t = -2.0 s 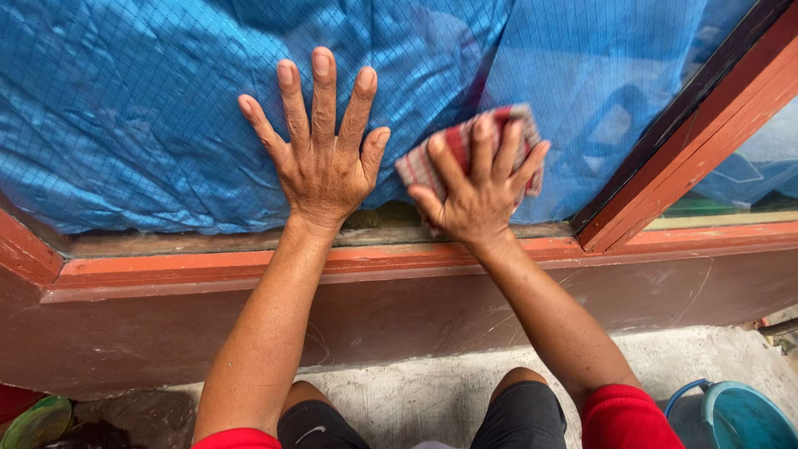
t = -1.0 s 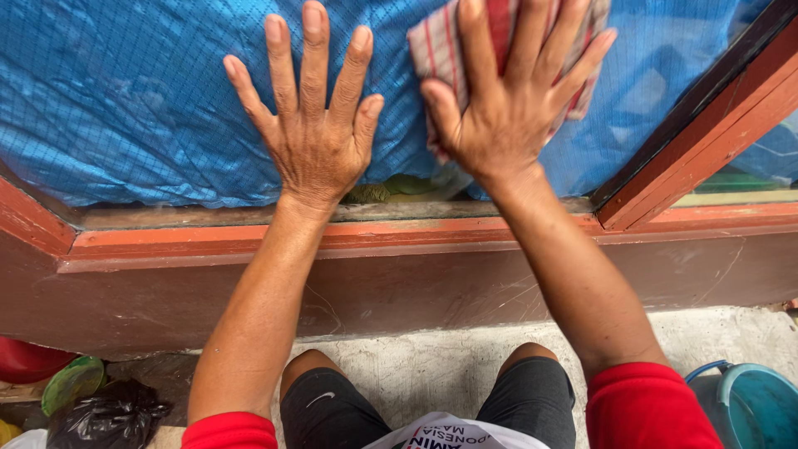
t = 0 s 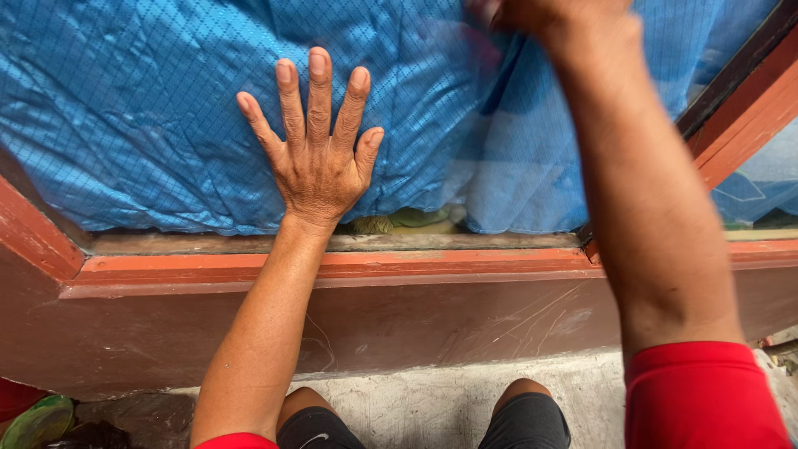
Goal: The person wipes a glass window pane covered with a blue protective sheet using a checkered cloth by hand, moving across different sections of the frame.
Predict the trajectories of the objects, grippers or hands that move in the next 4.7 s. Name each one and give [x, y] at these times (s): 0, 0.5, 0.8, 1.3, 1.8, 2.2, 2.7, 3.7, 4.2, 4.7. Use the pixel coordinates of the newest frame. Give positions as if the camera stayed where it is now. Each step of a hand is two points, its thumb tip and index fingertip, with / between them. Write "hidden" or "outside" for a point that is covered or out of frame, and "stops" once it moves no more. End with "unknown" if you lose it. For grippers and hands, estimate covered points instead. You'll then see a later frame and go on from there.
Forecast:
red and white checkered cloth: [467, 189] [468, 179] [469, 173] [490, 205] [439, 202] [482, 163] [505, 144] [531, 88] outside outside
left hand: [376, 132]/[361, 76] [370, 131]/[352, 84] [375, 127]/[353, 72] [375, 127]/[355, 75] [369, 126]/[343, 71] [369, 129]/[345, 74] [367, 128]/[342, 70] [347, 165]/[316, 106] [319, 112]/[294, 39] [366, 98]/[358, 30]

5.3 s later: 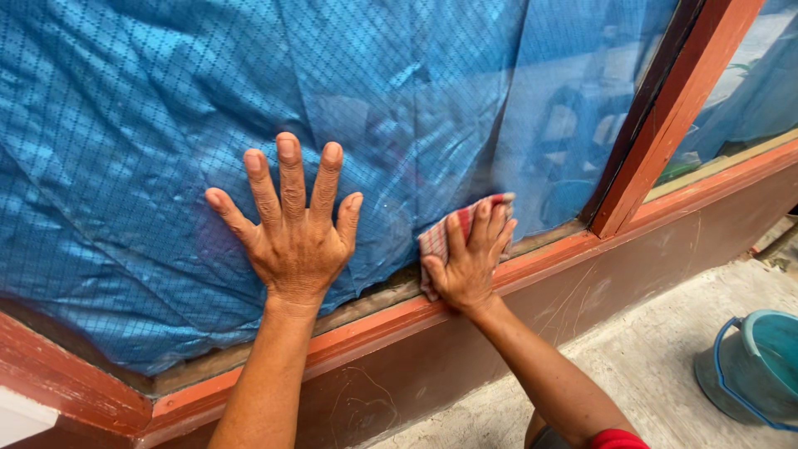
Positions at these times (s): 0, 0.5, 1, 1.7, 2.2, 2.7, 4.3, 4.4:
red and white checkered cloth: [465, 237] [490, 53] [481, 89] [452, 224] [451, 188] [449, 149] [441, 121] [439, 144]
left hand: [358, 193]/[333, 149] [350, 192]/[322, 147] [346, 195]/[318, 149] [338, 191]/[305, 149] [343, 190]/[312, 149] [345, 206]/[320, 167] [351, 206]/[325, 159] [340, 210]/[314, 165]
right hand: [426, 257]/[456, 212] [423, 47]/outside [422, 71]/[457, 25] [401, 241]/[435, 194] unknown

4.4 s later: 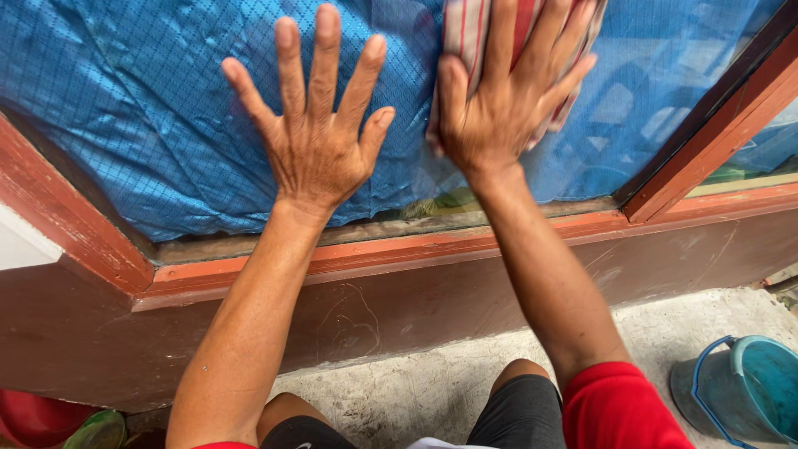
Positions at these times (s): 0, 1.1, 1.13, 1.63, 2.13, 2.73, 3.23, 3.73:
red and white checkered cloth: [515, 60] [432, 166] [438, 166] [440, 188] [497, 150] [473, 109] [491, 64] [511, 14]
left hand: [386, 107]/[370, 46] [345, 120]/[321, 65] [345, 120]/[320, 65] [343, 125]/[317, 72] [347, 132]/[331, 80] [349, 126]/[329, 71] [352, 126]/[332, 73] [354, 132]/[335, 84]
right hand: [449, 59]/outside [382, 188]/[414, 138] [386, 190]/[420, 141] [382, 208]/[421, 167] [434, 163]/[488, 114] [407, 137]/[448, 66] unknown

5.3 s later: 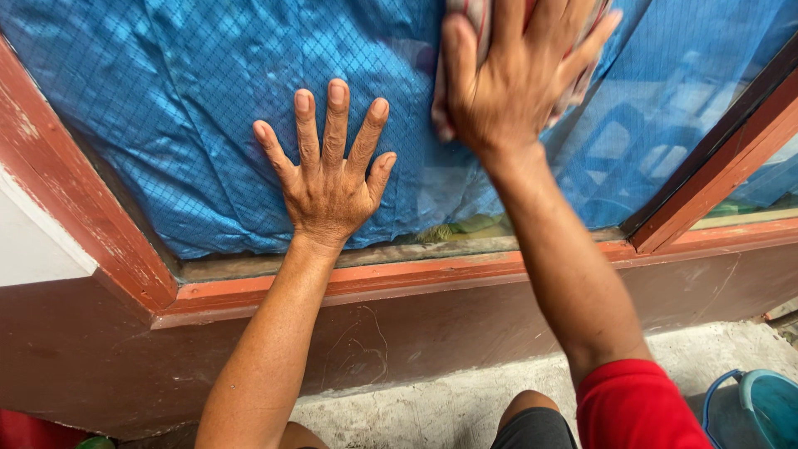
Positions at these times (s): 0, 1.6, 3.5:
red and white checkered cloth: [521, 44] [519, 57] [476, 85]
left hand: [391, 157]/[380, 111] [338, 153]/[317, 103] [323, 161]/[305, 112]
right hand: [454, 26]/outside [463, 43]/outside [405, 123]/[445, 56]

